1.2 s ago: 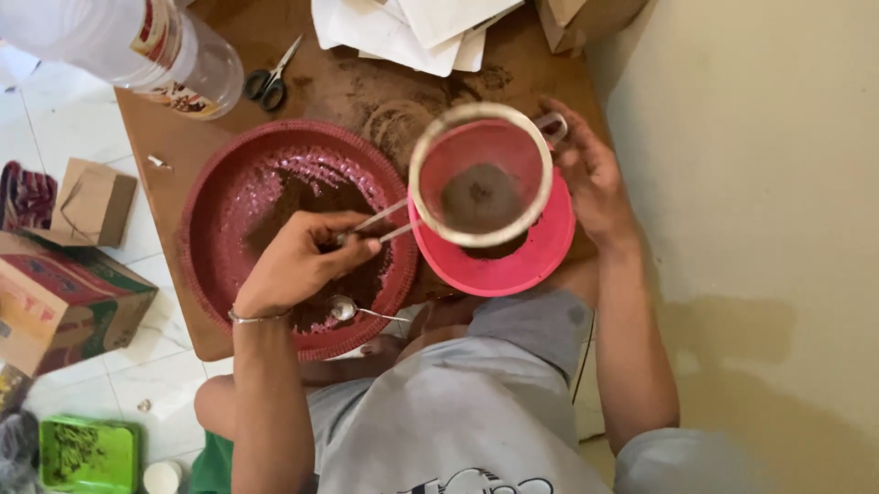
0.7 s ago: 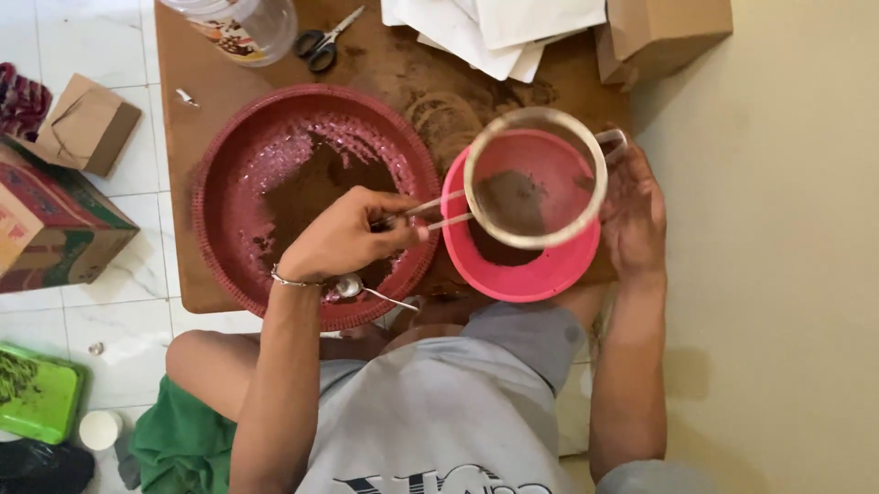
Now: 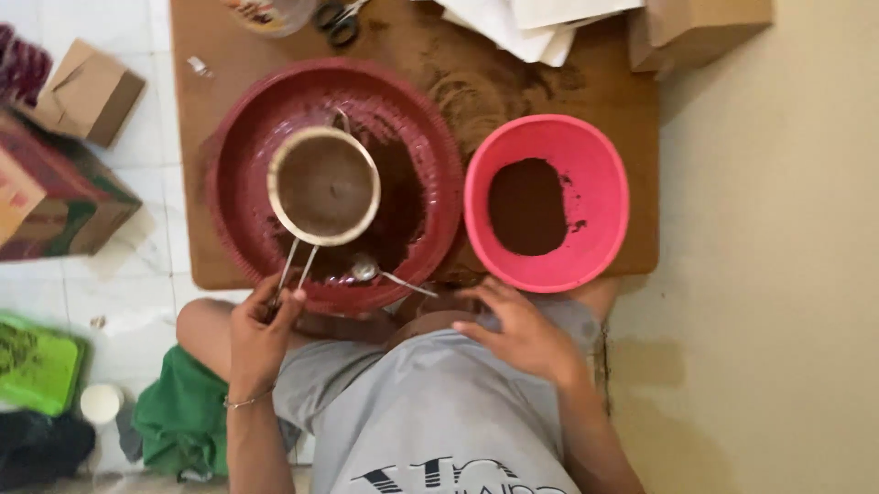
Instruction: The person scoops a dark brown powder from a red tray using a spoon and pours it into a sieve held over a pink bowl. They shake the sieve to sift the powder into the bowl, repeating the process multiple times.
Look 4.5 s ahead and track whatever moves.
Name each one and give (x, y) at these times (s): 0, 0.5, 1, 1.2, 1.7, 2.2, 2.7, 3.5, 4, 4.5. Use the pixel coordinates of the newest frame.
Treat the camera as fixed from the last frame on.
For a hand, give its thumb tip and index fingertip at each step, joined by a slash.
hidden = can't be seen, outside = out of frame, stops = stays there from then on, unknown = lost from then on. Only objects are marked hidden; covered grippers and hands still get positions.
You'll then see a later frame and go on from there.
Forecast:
metal sieve with wire handle: (324, 188) (212, 218) (220, 212) (227, 211) (250, 210) (274, 210) (300, 207) (282, 206) (287, 206) (290, 202)
metal spoon: (387, 277) (397, 279) (393, 276) (438, 248) (412, 271) (398, 254) (331, 216) (435, 262) (405, 266) (391, 245)
left hand: (300, 295)/(298, 272) (228, 317)/(231, 300) (233, 313)/(235, 296) (237, 309)/(241, 293) (250, 307)/(257, 291) (267, 303)/(272, 286) (282, 302)/(289, 284) (270, 299)/(277, 283) (273, 300)/(280, 283) (277, 296)/(282, 277)
right hand: (458, 329)/(455, 297) (423, 302)/(456, 292) (424, 293)/(432, 304) (455, 270)/(472, 280) (420, 286)/(443, 304) (430, 287)/(431, 309) (374, 241)/(353, 223) (450, 283)/(446, 271) (425, 270)/(423, 273) (428, 264)/(411, 254)

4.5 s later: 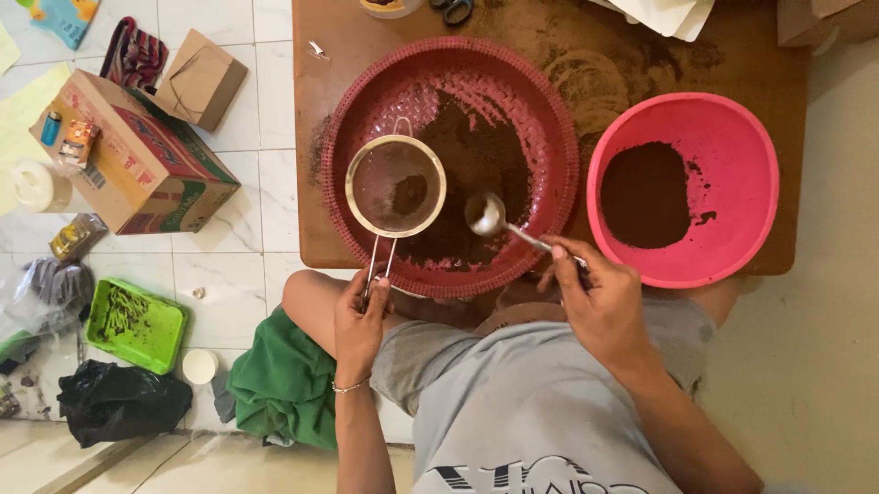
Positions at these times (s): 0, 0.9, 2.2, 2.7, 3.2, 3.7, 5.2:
metal sieve with wire handle: (396, 188) (394, 188) (710, 176) (724, 178) (749, 160) (801, 152) (817, 183)
metal spoon: (518, 232) (515, 247) (533, 265) stops
left hand: (384, 281)/(387, 263) (381, 282)/(386, 264) (570, 232)/(581, 215) (587, 232)/(599, 216) (611, 224)/(618, 203) (653, 216)/(655, 204) (662, 220)/(672, 201)
right hand: (556, 251)/(535, 240) (555, 260)/(537, 251) (824, 162)/(799, 99) (866, 158)/(808, 100) outside/(833, 104) outside outside

